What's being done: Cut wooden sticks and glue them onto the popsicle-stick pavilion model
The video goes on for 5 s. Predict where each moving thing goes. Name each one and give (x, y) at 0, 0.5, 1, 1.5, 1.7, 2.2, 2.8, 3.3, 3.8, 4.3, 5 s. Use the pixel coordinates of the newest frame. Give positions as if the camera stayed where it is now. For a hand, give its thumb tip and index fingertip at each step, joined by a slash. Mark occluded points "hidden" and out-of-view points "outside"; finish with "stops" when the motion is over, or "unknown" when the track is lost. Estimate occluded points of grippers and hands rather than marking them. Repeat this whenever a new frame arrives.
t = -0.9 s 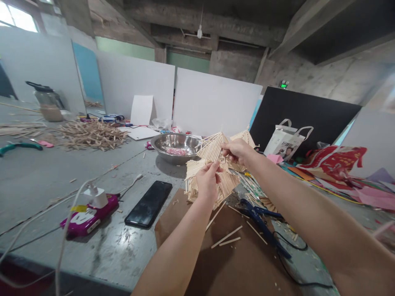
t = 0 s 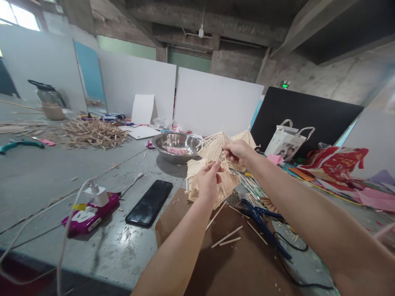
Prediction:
thin wooden stick: (227, 237) (227, 237) (227, 237) (227, 237) (227, 237) (227, 237) (227, 237) (239, 229) (239, 226) (251, 214) (219, 166)
left hand: (220, 162)/(220, 167) (219, 162)/(220, 166) (219, 162)/(221, 166) (220, 163)/(221, 167) (221, 164)/(223, 170) (226, 183)/(228, 190) (243, 223)/(242, 223) (239, 233)/(236, 230) (235, 228)/(233, 227) (244, 220)/(242, 220) (220, 174)/(223, 172)
right hand: (222, 148)/(225, 150) (222, 148)/(225, 150) (222, 148)/(226, 150) (224, 144)/(226, 151) (230, 143)/(229, 147) (249, 196)/(247, 194) (251, 218)/(245, 215) (253, 215)/(248, 214) (248, 214)/(245, 214) (261, 207)/(258, 214) (251, 210)/(249, 210)

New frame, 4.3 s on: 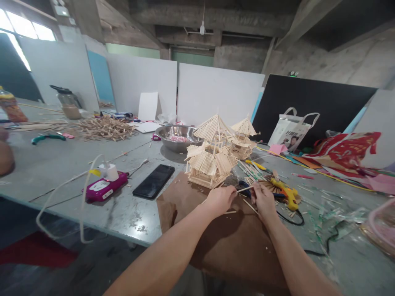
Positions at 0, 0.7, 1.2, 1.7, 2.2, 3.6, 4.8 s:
thin wooden stick: (244, 189) (211, 144) (213, 142) (213, 141) (214, 140) (214, 140) (216, 143)
left hand: (236, 194)/(236, 195) (212, 151)/(215, 150) (214, 147)/(217, 149) (213, 147)/(217, 145) (214, 144)/(215, 146) (214, 145)/(215, 144) (216, 150)/(217, 149)
right hand: (253, 183)/(251, 190) (243, 186)/(243, 188) (241, 188)/(240, 190) (240, 189)/(239, 191) (239, 190)/(239, 192) (238, 190)/(237, 193) (241, 188)/(240, 191)

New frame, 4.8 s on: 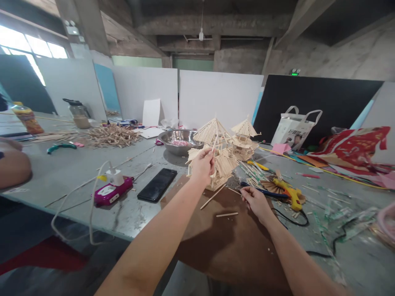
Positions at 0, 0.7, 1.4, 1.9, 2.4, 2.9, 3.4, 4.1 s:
blue-handled cutter: (257, 191) (257, 193) (293, 178) (271, 179) (265, 181) (255, 184) (242, 187) (242, 187)
thin wooden stick: (214, 146) (238, 173) (239, 175) (236, 170) (240, 174) (234, 169) (239, 174) (239, 173)
left hand: (214, 152)/(215, 152) (232, 182)/(235, 180) (232, 183)/(236, 182) (229, 182)/(233, 178) (234, 185)/(238, 181) (225, 180)/(230, 175) (230, 182)/(235, 180) (229, 182)/(232, 183)
right hand: (241, 189)/(241, 192) (255, 202)/(260, 200) (274, 178)/(276, 177) (271, 187)/(266, 186) (265, 188)/(249, 182) (250, 193)/(251, 185) (246, 201)/(243, 185) (245, 200)/(245, 186)

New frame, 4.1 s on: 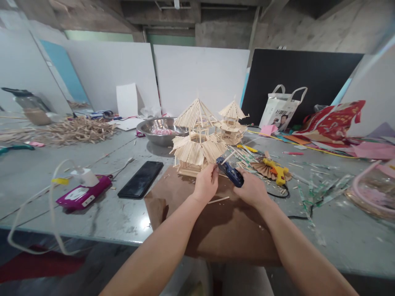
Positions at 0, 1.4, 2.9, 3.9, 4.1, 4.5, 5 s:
right hand: (235, 185)/(234, 172) (239, 187)/(233, 175) (235, 188)/(232, 180) (235, 188)/(232, 182) (235, 188)/(233, 181) (236, 188)/(233, 179) (235, 188)/(234, 183)

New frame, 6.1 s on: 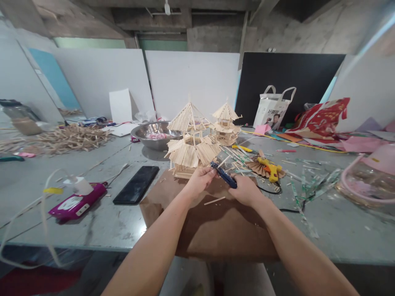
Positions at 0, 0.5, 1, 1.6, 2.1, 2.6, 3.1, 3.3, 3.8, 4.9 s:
blue-handled cutter: (225, 176) (225, 174) (233, 171) (242, 184) (246, 184) stops
thin wooden stick: (222, 164) (224, 165) (216, 158) (227, 169) (224, 177) (224, 175) (230, 175) (229, 175) (194, 143) (190, 129)
left hand: (218, 170)/(218, 178) (220, 170)/(220, 180) (215, 168)/(216, 176) (220, 175)/(219, 184) (222, 180)/(219, 185) (221, 180)/(218, 184) (226, 182)/(228, 180) (229, 182)/(228, 186) (195, 147)/(198, 152) (189, 132)/(188, 136)
right hand: (231, 188)/(228, 184) (234, 187)/(227, 172) (238, 183)/(236, 166) (236, 171)/(238, 162) (227, 178)/(226, 175) (229, 175)/(230, 181) (230, 173)/(229, 173) (229, 174)/(228, 174) (225, 179)/(223, 179) (223, 180)/(221, 181)

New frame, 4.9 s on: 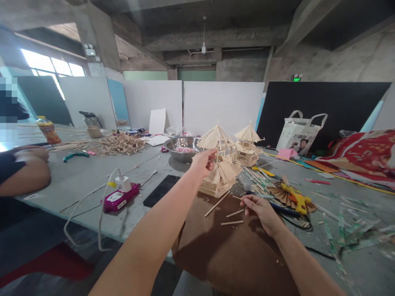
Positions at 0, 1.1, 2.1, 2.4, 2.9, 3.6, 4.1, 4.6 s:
yellow hot glue gun: (299, 200) (299, 200) (299, 200) (299, 200) (299, 200) (299, 193) (307, 186) (292, 187)
thin wooden stick: (218, 146) (218, 145) (218, 145) (218, 145) (218, 149) (244, 186) (243, 188) (240, 187)
left hand: (217, 149)/(215, 153) (216, 149)/(215, 152) (217, 148)/(215, 152) (217, 148)/(215, 152) (220, 157)/(218, 162) (240, 193)/(240, 195) (238, 194)/(239, 197) (236, 194)/(237, 197)
right hand: (244, 200)/(241, 201) (244, 200)/(241, 201) (244, 200)/(242, 201) (244, 199)/(241, 201) (264, 188)/(262, 191) (293, 193)/(303, 193) (300, 192)/(299, 192) unknown

